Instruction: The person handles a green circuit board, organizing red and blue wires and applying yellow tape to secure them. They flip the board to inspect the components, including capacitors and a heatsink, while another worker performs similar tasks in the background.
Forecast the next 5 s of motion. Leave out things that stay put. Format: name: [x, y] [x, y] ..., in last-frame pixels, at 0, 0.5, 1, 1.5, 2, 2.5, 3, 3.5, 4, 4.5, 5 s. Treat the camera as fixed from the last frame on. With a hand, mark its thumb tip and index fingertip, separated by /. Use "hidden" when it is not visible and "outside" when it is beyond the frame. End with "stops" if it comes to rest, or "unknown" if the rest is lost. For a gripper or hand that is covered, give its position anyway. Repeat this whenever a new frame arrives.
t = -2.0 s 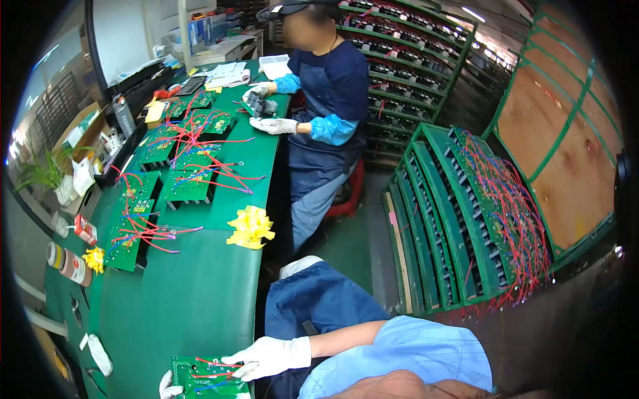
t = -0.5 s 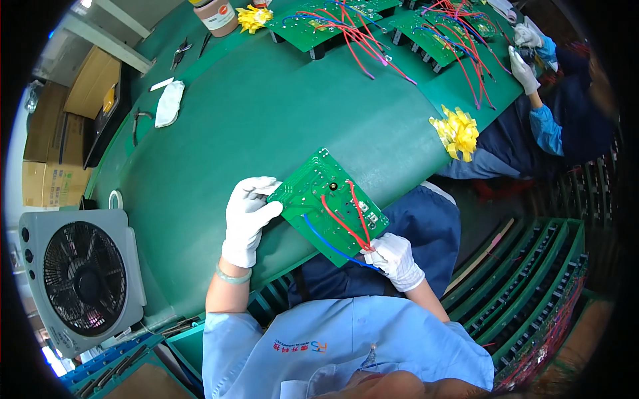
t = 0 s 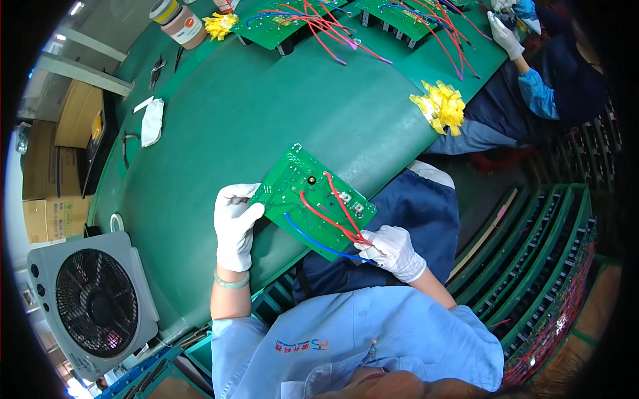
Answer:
green circuit board with red and blue wires: [313, 202] [316, 214] [315, 223] [308, 222] [307, 223] [308, 217] [323, 178] [310, 180] [316, 168] [354, 165] [368, 169]
small blade with white handle: hidden hidden hidden [367, 281] [360, 277] [364, 271] [390, 198] [396, 206] [388, 181] [419, 200] [426, 199]
left hand: [262, 208]/[244, 191] [269, 220]/[251, 206] [268, 231]/[250, 218] [265, 215]/[257, 207] [264, 212]/[257, 205] [265, 205]/[257, 193] [281, 213]/[273, 174] [277, 217]/[267, 178] [305, 182]/[289, 152] [357, 176]/[332, 148] [372, 186]/[345, 158]
right hand: [358, 252]/[360, 234] [369, 251]/[373, 235] [362, 254]/[366, 251] [362, 271]/[356, 257] [354, 269]/[353, 257] [347, 259]/[354, 259] [375, 203]/[367, 211] [386, 210]/[372, 213] [384, 199]/[360, 205] [420, 203]/[395, 212] [419, 199]/[415, 179]

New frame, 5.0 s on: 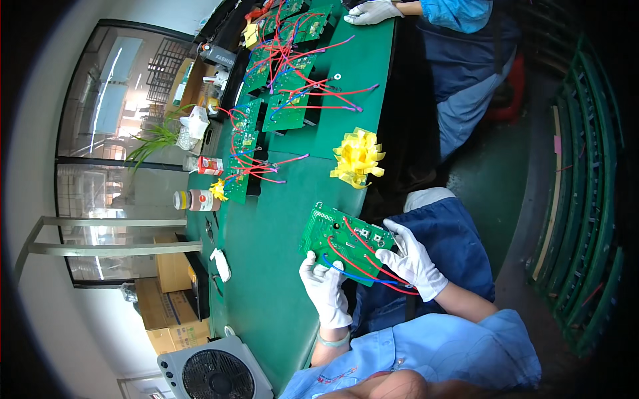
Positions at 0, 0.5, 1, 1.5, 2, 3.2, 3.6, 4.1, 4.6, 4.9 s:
green circuit board with red and blue wires: [346, 243] [358, 233] [414, 215] [459, 206] [456, 208] [334, 86] stops
green circuit board with wires and yellow tape patch: [287, 114] [287, 114] [287, 114] [287, 114] [284, 104] [261, 300] [267, 304] [289, 283] [281, 293] [266, 296]
green circuit board with wires and yellow tape patch: [294, 78] [294, 78] [294, 78] hidden hidden [260, 264] [259, 270] [259, 270] [267, 262] [290, 265]
small blade with white handle: [397, 243] [411, 234] [477, 207] [507, 210] [509, 211] [381, 42] [340, 124] [287, 235] [290, 213] [328, 214]
left hand: [336, 263]/[313, 252] [341, 272]/[328, 245] [317, 205]/[305, 185] [309, 96]/[313, 65] [261, 79]/[266, 81] [287, 305]/[285, 290] [261, 317]/[248, 303] [259, 299]/[264, 297] [249, 304]/[255, 301] [239, 315]/[247, 312]
right hand: [379, 252]/[387, 227] [389, 246]/[382, 241] [454, 220]/[447, 214] [481, 224]/[473, 219] [477, 226]/[475, 217] [371, 52]/[378, 58] [410, 84]/[405, 81] [285, 249]/[289, 238] [294, 235]/[299, 223] [325, 238]/[329, 221]

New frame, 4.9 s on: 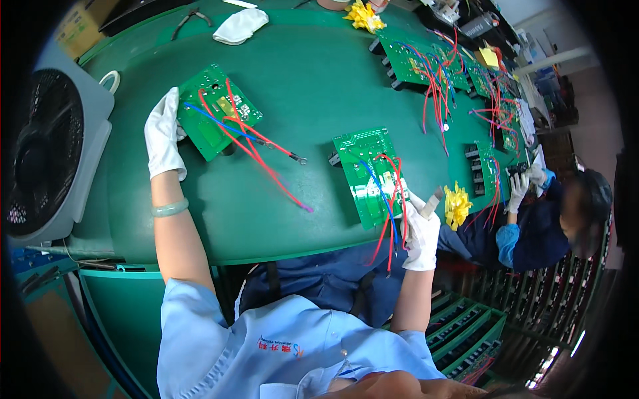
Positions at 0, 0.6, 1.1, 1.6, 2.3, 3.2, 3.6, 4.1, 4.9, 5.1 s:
green circuit board with wires and yellow tape patch: [371, 177] [371, 218] stops
small blade with white handle: [432, 203] [444, 232] [454, 247] hidden hidden hidden hidden hidden hidden hidden
left hand: [176, 91]/[176, 96] [344, 189]/[350, 156] [343, 200]/[344, 162] stops
right hand: [406, 203]/[405, 190] [430, 231]/[440, 215] [447, 245]/[458, 238] [454, 206]/[462, 195] [475, 204]/[469, 202] [483, 226]/[487, 222] [453, 215]/[487, 213] [462, 210]/[474, 199] stops

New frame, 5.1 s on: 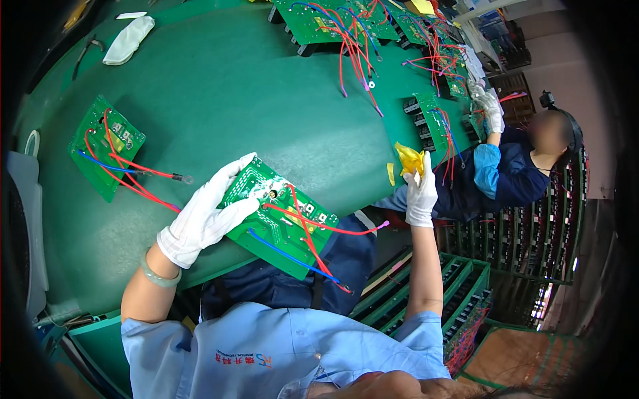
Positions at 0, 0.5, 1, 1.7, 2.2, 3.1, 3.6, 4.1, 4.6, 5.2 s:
green circuit board with wires and yellow tape patch: [280, 217] [279, 218] [278, 217] [278, 218] [278, 217] [267, 198] [268, 198] [266, 196] [261, 197] hidden
clump of yellow tape: [410, 161] [412, 153] [463, 122] [442, 117] [405, 103] [383, 167] [391, 171] stops
left hand: [252, 207]/[252, 160] [254, 207]/[251, 163] [257, 210]/[254, 161] [258, 208]/[255, 161] [255, 210]/[253, 165] [239, 181]/[233, 141] [239, 182]/[235, 142] [239, 182]/[234, 141] [235, 181]/[228, 142] unknown
right hand: [409, 174]/[428, 155] [422, 161]/[426, 140] [471, 131]/[480, 117] [441, 128]/[447, 109] [404, 118]/[407, 94] [385, 191]/[397, 160] [405, 186]/[418, 154] [427, 179]/[437, 171] [405, 189]/[420, 177] [406, 190]/[421, 180]

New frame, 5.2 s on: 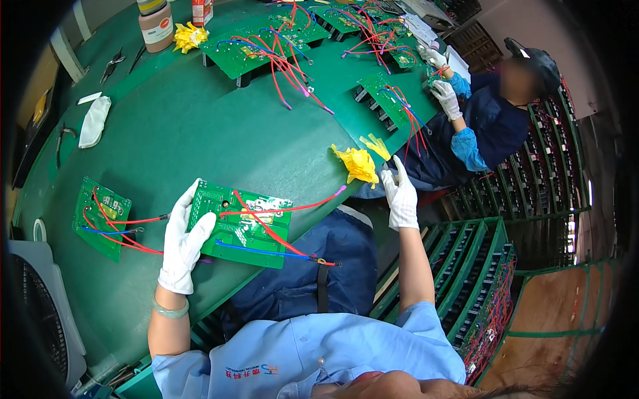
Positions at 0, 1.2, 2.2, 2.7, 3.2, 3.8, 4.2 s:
clump of yellow tape: [357, 165] [357, 165] [358, 160] [348, 160] [399, 147] [353, 160] [391, 189]
right hand: [383, 174]/[396, 160] [392, 128]/[390, 128] [378, 195]/[369, 166] [350, 170]/[360, 152] [397, 153]/[416, 138] [363, 172]/[363, 150] [392, 201]/[401, 181]

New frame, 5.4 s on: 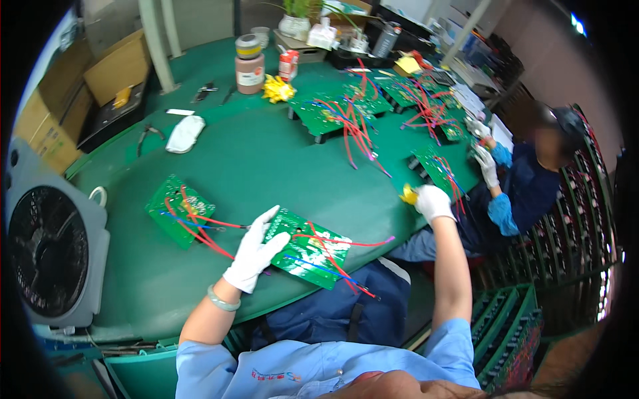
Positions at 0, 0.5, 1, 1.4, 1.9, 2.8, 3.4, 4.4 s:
clump of yellow tape: [410, 196] [383, 206] [379, 216] [266, 107] [270, 91] [267, 98] [267, 98] hidden
small blade with white handle: hidden hidden hidden [385, 239] [388, 208] [388, 204] hidden [345, 277]
left hand: [288, 237]/[278, 208] [315, 266]/[316, 230] [356, 212]/[353, 203] [252, 105]/[248, 106] [267, 98]/[266, 89] [239, 69]/[233, 59] [264, 243]/[262, 222] [288, 252]/[285, 235]
right hand: [419, 197]/[419, 194] [388, 216]/[381, 199] [377, 227]/[366, 204] [383, 201]/[379, 191] [375, 211]/[369, 206] [374, 206]/[368, 200] [388, 255]/[380, 252] [348, 288]/[358, 280]

